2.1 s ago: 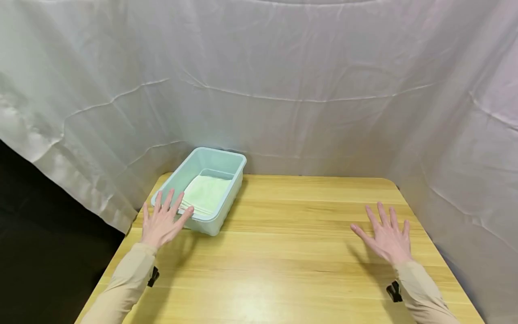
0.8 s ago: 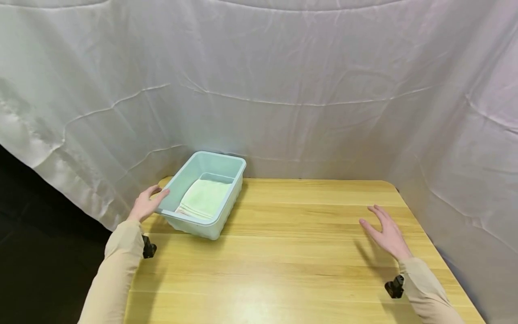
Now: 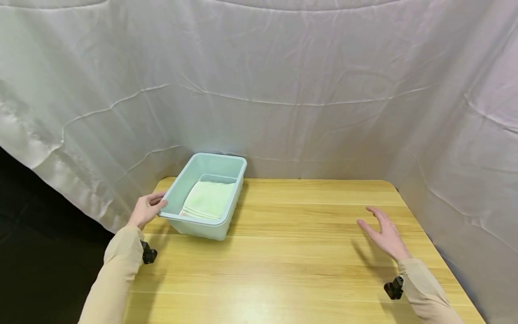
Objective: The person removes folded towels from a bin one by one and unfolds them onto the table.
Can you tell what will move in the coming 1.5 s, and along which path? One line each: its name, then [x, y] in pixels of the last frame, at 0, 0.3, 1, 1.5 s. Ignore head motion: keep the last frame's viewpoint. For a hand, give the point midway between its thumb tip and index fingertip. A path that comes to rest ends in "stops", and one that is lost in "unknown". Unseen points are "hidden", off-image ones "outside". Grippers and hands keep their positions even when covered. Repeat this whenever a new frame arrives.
light blue plastic bin: [206, 194] [211, 197] [229, 204] [249, 211]
light green towel: [208, 200] [215, 202] [232, 209] [249, 217]
left hand: [169, 196] [176, 202] [196, 217] [216, 228]
right hand: [364, 213] [358, 212] [337, 204] [310, 201]

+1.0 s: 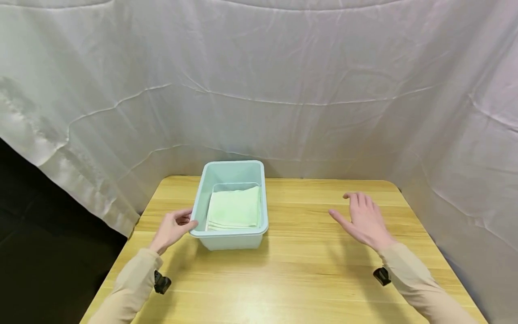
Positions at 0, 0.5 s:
light blue plastic bin: [231, 203] [251, 210]
light green towel: [234, 208] [251, 216]
left hand: [198, 216] [218, 227]
right hand: [339, 204] [312, 200]

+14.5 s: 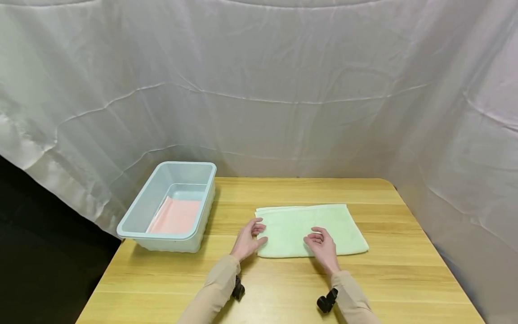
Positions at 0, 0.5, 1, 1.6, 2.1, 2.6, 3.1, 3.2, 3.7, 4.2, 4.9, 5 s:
light green towel: [308, 230] [309, 231] [308, 232] [304, 230] [300, 230] [298, 231] [299, 231] [297, 231] [292, 229] stops
left hand: [267, 229] [272, 227] [271, 227] [270, 232] [272, 237] [273, 238] [271, 238] [271, 239] [273, 243] [274, 245] [268, 239] [263, 236]
right hand: [309, 233] [309, 234] [309, 233] [309, 230] [305, 227] [304, 225] [308, 229] [307, 228] [302, 223] [302, 221] [297, 223] [291, 224]

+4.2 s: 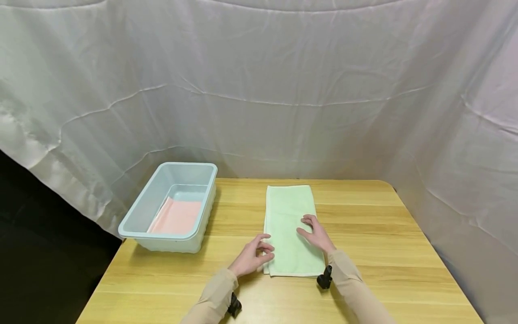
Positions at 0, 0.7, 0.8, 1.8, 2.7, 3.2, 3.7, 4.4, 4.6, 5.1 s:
left hand: [274, 245] [268, 240] [264, 237] stops
right hand: [302, 222] [297, 223] [291, 225] [275, 235] [272, 236] [273, 237] [278, 235] stops

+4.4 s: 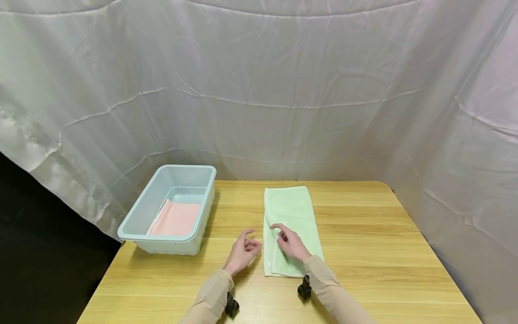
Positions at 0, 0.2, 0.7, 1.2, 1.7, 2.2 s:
left hand: [258, 239] [258, 239] [259, 238] [265, 242] [272, 248] [265, 248]
right hand: [276, 234] [277, 236] [277, 237] [282, 232] [289, 228] [325, 224]

